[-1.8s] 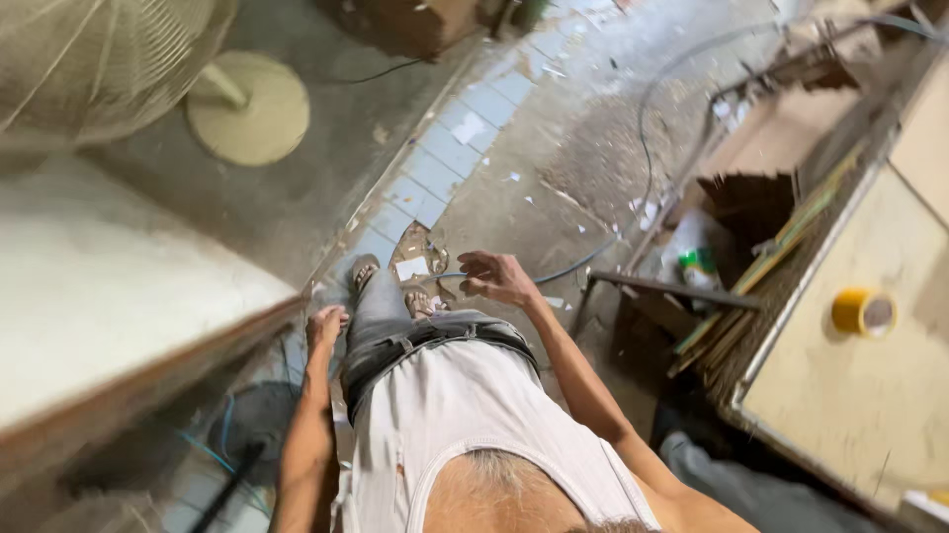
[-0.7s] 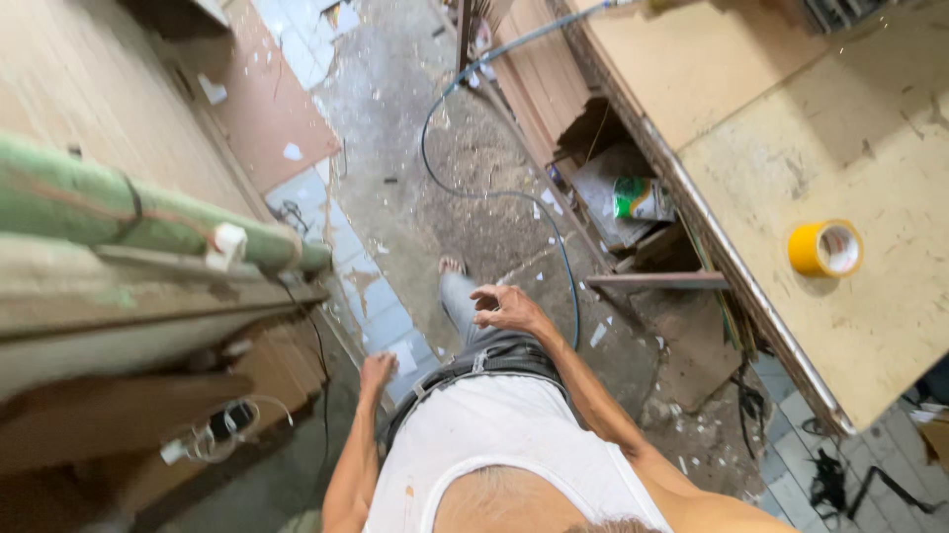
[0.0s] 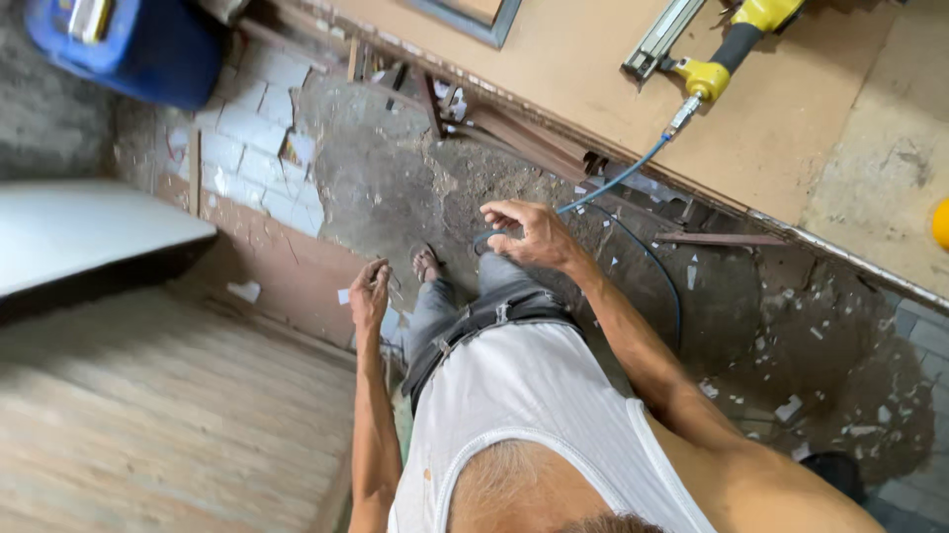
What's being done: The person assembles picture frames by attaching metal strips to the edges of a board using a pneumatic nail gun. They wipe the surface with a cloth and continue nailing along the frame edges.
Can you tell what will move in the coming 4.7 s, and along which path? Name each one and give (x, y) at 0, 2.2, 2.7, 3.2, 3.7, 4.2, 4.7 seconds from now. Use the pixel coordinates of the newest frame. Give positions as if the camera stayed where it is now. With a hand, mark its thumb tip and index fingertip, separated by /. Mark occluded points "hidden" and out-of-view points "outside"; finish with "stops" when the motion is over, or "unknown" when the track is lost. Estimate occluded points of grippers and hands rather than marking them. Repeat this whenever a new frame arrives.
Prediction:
yellow pneumatic nail gun: (730, 33) (730, 33) (730, 33) (730, 33) outside (650, 38) (572, 51)
gray-edged picture frame with backing board: (460, 12) outside outside outside stops
right hand: (491, 244)/(484, 208) (479, 93)/(514, 74) (479, 99)/(512, 77) (530, 84)/(560, 62) (732, 23)/(769, 26) (628, 57)/(641, 61) (568, 109)/(582, 88)

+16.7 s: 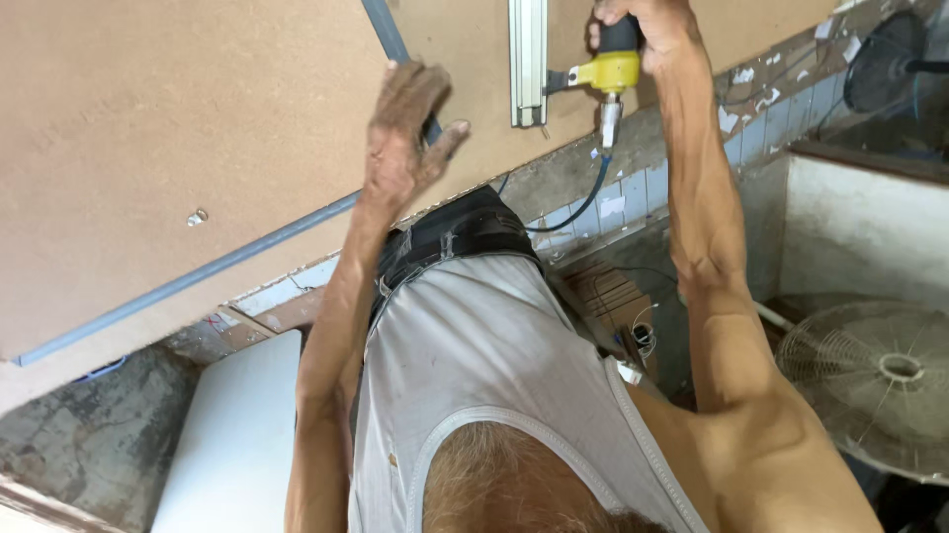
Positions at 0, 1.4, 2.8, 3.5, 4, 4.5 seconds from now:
yellow pneumatic nail gun: (593, 41) (498, 113) (453, 129) (472, 77) (464, 64) outside
left hand: (479, 117)/(453, 67) (303, 266)/(291, 260) (409, 158)/(357, 74) (171, 310)/(242, 251) (109, 305)/(135, 226) (410, 157)/(361, 80)
right hand: (593, 4)/outside (493, 156)/(461, 86) (469, 180)/(458, 162) (486, 119)/(439, 45) (462, 121)/(413, 41) (681, 62)/outside

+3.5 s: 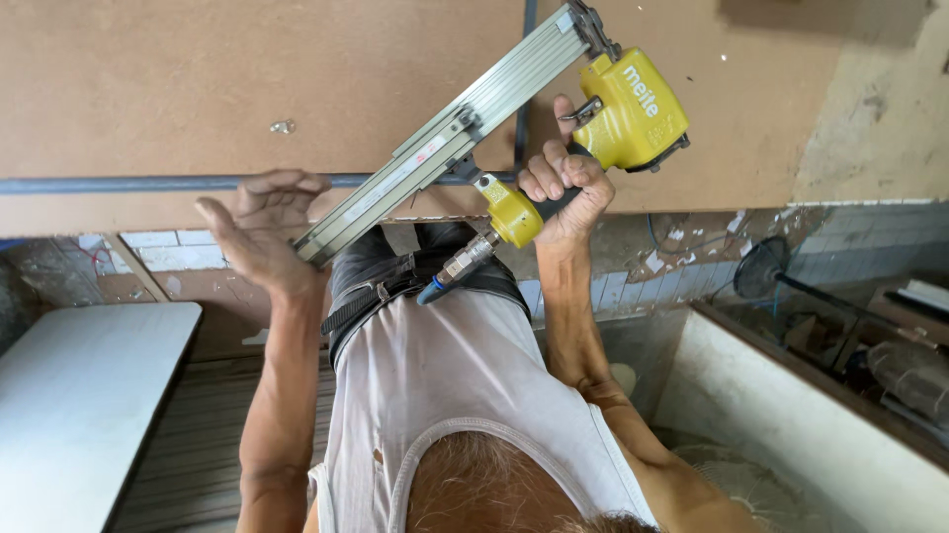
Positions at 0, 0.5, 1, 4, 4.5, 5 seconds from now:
yellow pneumatic nail gun: (590, 136) (584, 124) (798, 149) (614, 73) (643, 74) outside
left hand: (202, 213)/(297, 189) (151, 177)/(219, 116) (476, 177)/(474, 98) unknown
right hand: (575, 172)/(558, 103) (563, 165)/(547, 90) (725, 194)/(736, 139) (637, 103)/(637, 51) (646, 126)/(648, 100) (579, 17)/outside

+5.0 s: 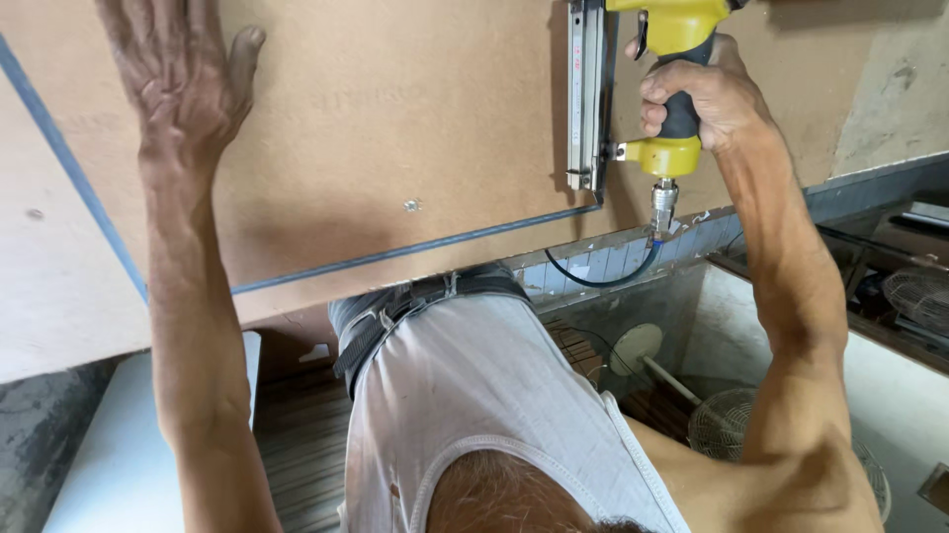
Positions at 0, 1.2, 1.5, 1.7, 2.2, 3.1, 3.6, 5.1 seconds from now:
yellow pneumatic nail gun: (660, 52) (655, 34) (578, 22) (511, 4) (513, 2) outside outside (203, 146)
left hand: (268, 31)/outside (211, 59)/outside (216, 35)/outside (222, 41)/outside (240, 70)/outside (196, 30)/outside (206, 31)/outside (206, 221)/(148, 190)
right hand: (654, 82)/(640, 49) (642, 74)/(636, 41) (568, 95)/(557, 52) (512, 82)/(495, 37) (507, 80)/(497, 37) (265, 49)/outside (253, 57)/(230, 5) (250, 214)/(222, 167)

